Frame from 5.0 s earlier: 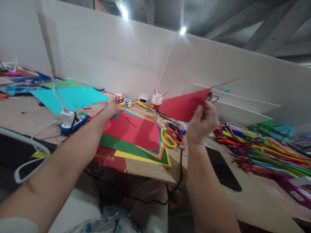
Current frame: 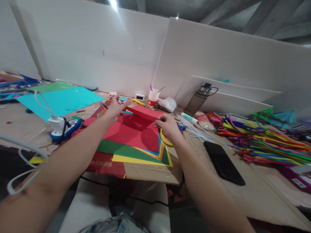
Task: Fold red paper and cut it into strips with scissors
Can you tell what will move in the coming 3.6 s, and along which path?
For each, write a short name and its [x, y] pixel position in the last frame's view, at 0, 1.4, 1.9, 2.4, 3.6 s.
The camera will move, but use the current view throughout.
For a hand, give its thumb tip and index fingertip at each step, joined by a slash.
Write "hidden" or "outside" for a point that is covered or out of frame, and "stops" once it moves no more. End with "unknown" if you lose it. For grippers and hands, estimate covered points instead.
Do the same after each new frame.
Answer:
left hand: [131, 100]/[125, 98] [136, 108]/[133, 108] [138, 109]/[133, 110] [136, 109]/[128, 103] [145, 113]/[145, 117]
right hand: [156, 122]/[158, 121] [155, 116]/[157, 117] [157, 115]/[161, 117] [155, 115]/[161, 116] [151, 117]/[155, 119]

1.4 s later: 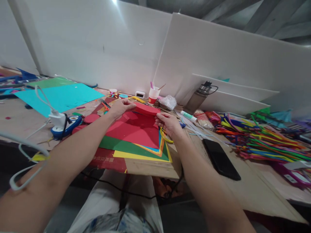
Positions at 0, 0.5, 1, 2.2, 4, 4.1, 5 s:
red paper sheet: [146, 110] [146, 109] [147, 110] [141, 109] [149, 111] [153, 105] [152, 108]
left hand: [137, 105]/[133, 105] [139, 107]/[133, 107] [136, 106]/[128, 101] [146, 110]/[145, 114] [130, 99]/[131, 97] [116, 84]/[127, 92] [134, 100]/[137, 101]
right hand: [156, 114]/[157, 114] [157, 113]/[161, 114] [156, 112]/[161, 114] [151, 115]/[155, 117] [174, 108]/[175, 106] [178, 107]/[181, 105] [163, 111]/[166, 105]

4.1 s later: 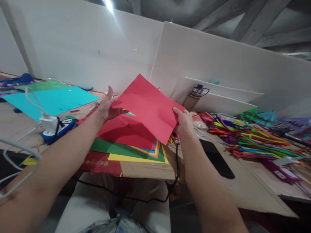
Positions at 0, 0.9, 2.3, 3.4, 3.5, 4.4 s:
red paper sheet: [148, 107] [147, 110] [149, 111] [148, 114] stops
left hand: [111, 87]/[122, 94] [129, 103]/[133, 104] [134, 105]/[135, 107] [134, 105]/[138, 113] [134, 106]/[140, 114] [136, 105]/[140, 115]
right hand: [172, 109]/[175, 107] [158, 113]/[160, 107] [160, 111]/[162, 112] [164, 115]/[171, 109] [162, 115]/[168, 109] [153, 123]/[151, 123]

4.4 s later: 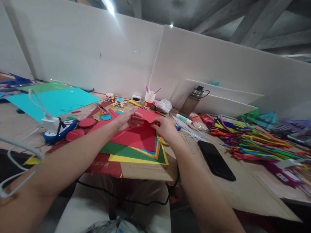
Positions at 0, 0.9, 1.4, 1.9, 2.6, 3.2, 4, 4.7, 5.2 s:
red paper sheet: [147, 116] [141, 115] [141, 114] [144, 115] [147, 107] [146, 109] [148, 109] [147, 109] [144, 107]
left hand: [137, 106]/[141, 116] [132, 112]/[133, 109] [129, 110]/[129, 108] [130, 102]/[129, 100] [135, 102]/[135, 103] [130, 101]/[129, 102] [132, 100]/[130, 104] [127, 100]/[131, 108] unknown
right hand: [153, 124]/[152, 124] [157, 120]/[151, 120] [157, 119]/[153, 119] [158, 118]/[154, 117] [163, 113]/[163, 112] [162, 110]/[163, 110] [162, 110]/[164, 112] [175, 102]/[169, 110] [177, 103]/[176, 105]

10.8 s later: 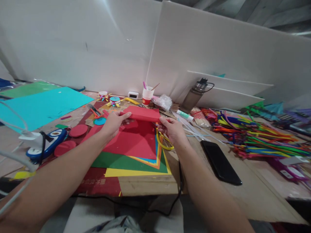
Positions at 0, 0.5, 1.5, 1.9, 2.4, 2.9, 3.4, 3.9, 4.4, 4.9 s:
red paper sheet: [142, 115] [144, 115] [147, 114] [146, 114] [148, 114] [148, 114] [148, 114] [147, 114] [147, 112] [149, 114]
left hand: [132, 113]/[128, 115] [132, 115]/[128, 117] [130, 113]/[129, 115] [130, 113]/[127, 114] [128, 113]/[125, 113] [129, 112]/[128, 114] [130, 114]/[126, 115] [129, 114]/[126, 115] [128, 114]/[123, 111] [128, 118]/[126, 116]
right hand: [158, 117]/[161, 121] [158, 118]/[163, 121] [160, 117]/[166, 120] [161, 117]/[167, 120] [162, 116]/[168, 120] [162, 116]/[168, 120] [163, 117]/[169, 121] [162, 117]/[167, 121] [162, 116]/[169, 119] [165, 114]/[173, 114]

